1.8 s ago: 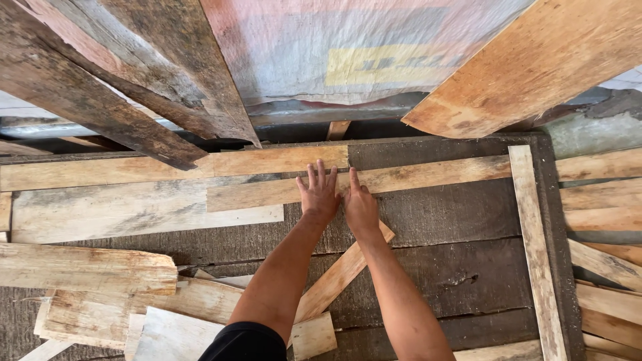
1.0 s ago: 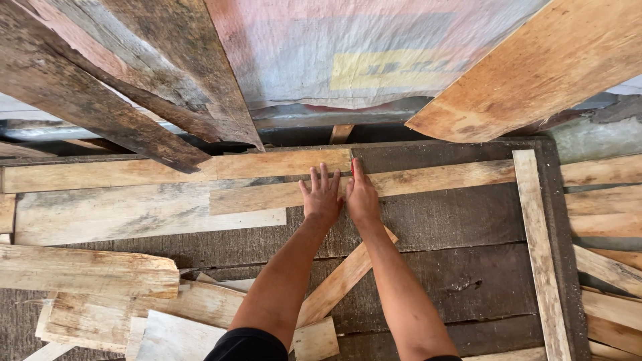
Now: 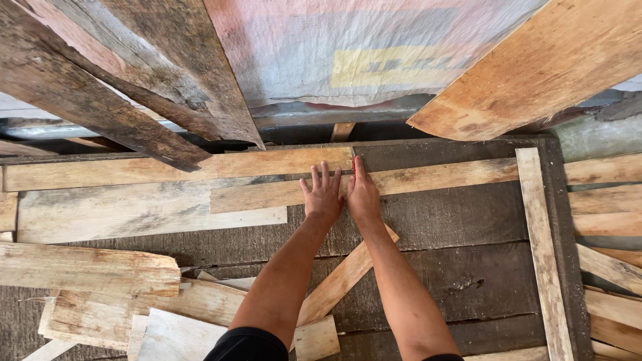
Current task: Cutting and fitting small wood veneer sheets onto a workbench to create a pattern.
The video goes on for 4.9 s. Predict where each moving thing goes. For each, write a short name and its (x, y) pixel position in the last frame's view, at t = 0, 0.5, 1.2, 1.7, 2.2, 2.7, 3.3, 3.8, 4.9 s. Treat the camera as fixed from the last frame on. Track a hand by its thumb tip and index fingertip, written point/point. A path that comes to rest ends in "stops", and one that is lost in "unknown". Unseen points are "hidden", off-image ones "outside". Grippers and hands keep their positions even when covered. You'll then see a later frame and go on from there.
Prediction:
red utility knife: (354, 163) (354, 163) (354, 163) (353, 163) (354, 163) (354, 166) (360, 187) (355, 160) (358, 179)
right hand: (352, 177)/(360, 155) (352, 176)/(360, 155) (352, 177)/(360, 156) (351, 178)/(360, 153) (351, 180)/(360, 156) (350, 187)/(360, 160) (356, 202)/(366, 177) (352, 178)/(360, 154) (353, 198)/(362, 172)

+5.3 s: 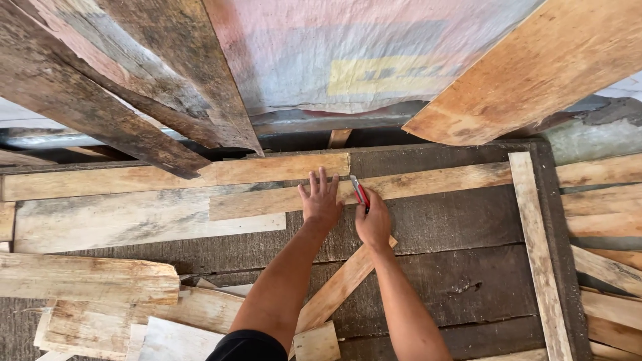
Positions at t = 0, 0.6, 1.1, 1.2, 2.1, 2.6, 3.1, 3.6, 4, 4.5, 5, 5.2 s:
red utility knife: (361, 194) (385, 199) (385, 199) (385, 199) (385, 199) (385, 199) (383, 194) (381, 189) (380, 191) (387, 184) (387, 175) (388, 174)
long narrow veneer strip with dark stains: (380, 187) (380, 187) (380, 187) (380, 187) (380, 187) (380, 187) (380, 187) (363, 194) (364, 197) (365, 185) (367, 169) (366, 166)
left hand: (342, 203)/(335, 173) (343, 204)/(336, 174) (343, 204)/(336, 174) (343, 204)/(336, 175) (343, 205)/(337, 175) (343, 204)/(337, 174) (343, 205)/(336, 176) (342, 210)/(336, 177) (339, 209)/(331, 177) (340, 197)/(333, 166) (343, 185)/(336, 154) (345, 182)/(339, 153)
right hand: (362, 202)/(366, 186) (358, 178)/(361, 167) (348, 172)/(353, 156) (351, 172)/(354, 154) (349, 176)/(352, 166) (352, 176)/(352, 170) (366, 149)/(370, 138) (377, 198)/(388, 183) (378, 202)/(386, 184) (383, 193)/(391, 179) (381, 184)/(389, 170) (382, 183)/(390, 169)

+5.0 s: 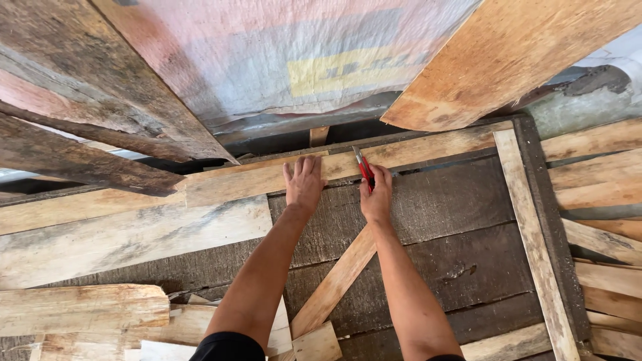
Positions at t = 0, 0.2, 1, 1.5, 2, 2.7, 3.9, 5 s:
red utility knife: (365, 169) (366, 169) (366, 169) (341, 173) (338, 169) stops
left hand: (327, 183)/(317, 153) (329, 180)/(320, 151) (327, 182)/(319, 157) (314, 181)/(318, 164) (317, 189)/(318, 162) (326, 196)/(319, 162) (325, 192)/(317, 163) (327, 196)/(317, 162)
right hand: (365, 178)/(371, 163) (365, 177)/(372, 162) (363, 180)/(371, 166) (337, 184)/(346, 160) (337, 188)/(342, 164) stops

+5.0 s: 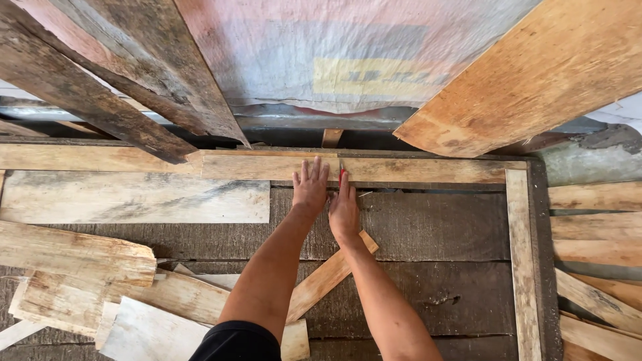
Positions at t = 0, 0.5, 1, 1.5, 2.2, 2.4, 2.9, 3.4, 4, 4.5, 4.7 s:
red utility knife: (341, 174) (341, 175) (339, 172) (339, 172) (339, 175) (340, 176) (340, 179) (341, 198) (343, 171) stops
right hand: (335, 193)/(349, 171) (335, 193)/(348, 172) (332, 193)/(345, 168) (332, 195)/(344, 168) (332, 197)/(344, 171) (332, 199)/(344, 173) (333, 203)/(345, 177) (336, 218)/(347, 192) (341, 188)/(350, 163) stops

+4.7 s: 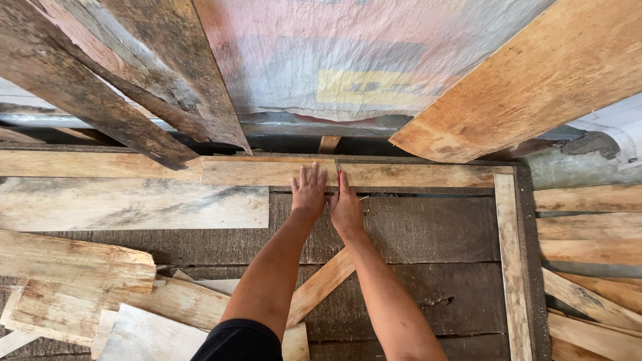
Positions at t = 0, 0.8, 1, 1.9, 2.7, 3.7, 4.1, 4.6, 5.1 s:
red utility knife: (340, 178) (340, 177) (340, 177) (342, 200) (344, 175) (342, 173) (340, 177) (348, 192) (343, 175)
right hand: (336, 192)/(347, 170) (336, 195)/(347, 171) (336, 194)/(346, 170) (339, 217)/(348, 195) (341, 192)/(351, 167) (339, 191)/(349, 167) (334, 194)/(347, 172) (345, 207)/(356, 184) (340, 189)/(350, 166)

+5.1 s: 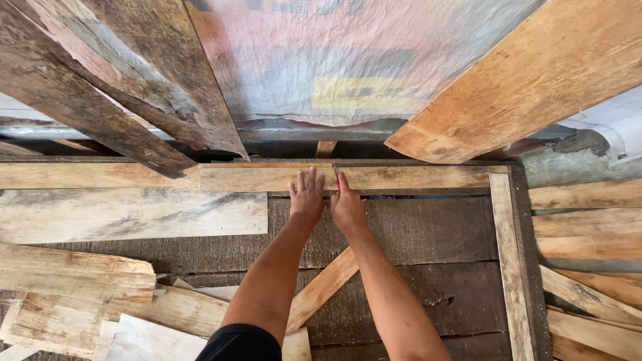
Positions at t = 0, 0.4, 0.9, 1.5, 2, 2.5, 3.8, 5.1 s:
red utility knife: (338, 179) (338, 180) (336, 178) (345, 201) (338, 179) (336, 175) (355, 190) (365, 232)
long narrow veneer strip with dark stains: (353, 178) (353, 178) (353, 178) (353, 178) (353, 178) (353, 178) (347, 178) (344, 228)
left hand: (322, 205)/(321, 172) (323, 205)/(322, 173) (324, 204)/(322, 172) (325, 206)/(323, 172) (322, 202)/(322, 172) (324, 205)/(323, 173) (326, 206)/(324, 173) (315, 242)/(305, 207)
right hand: (335, 194)/(344, 170) (335, 194)/(345, 172) (330, 198)/(342, 173) (341, 214)/(352, 192) (336, 195)/(346, 171) (334, 190)/(344, 168) (352, 201)/(362, 178) (372, 233)/(378, 226)

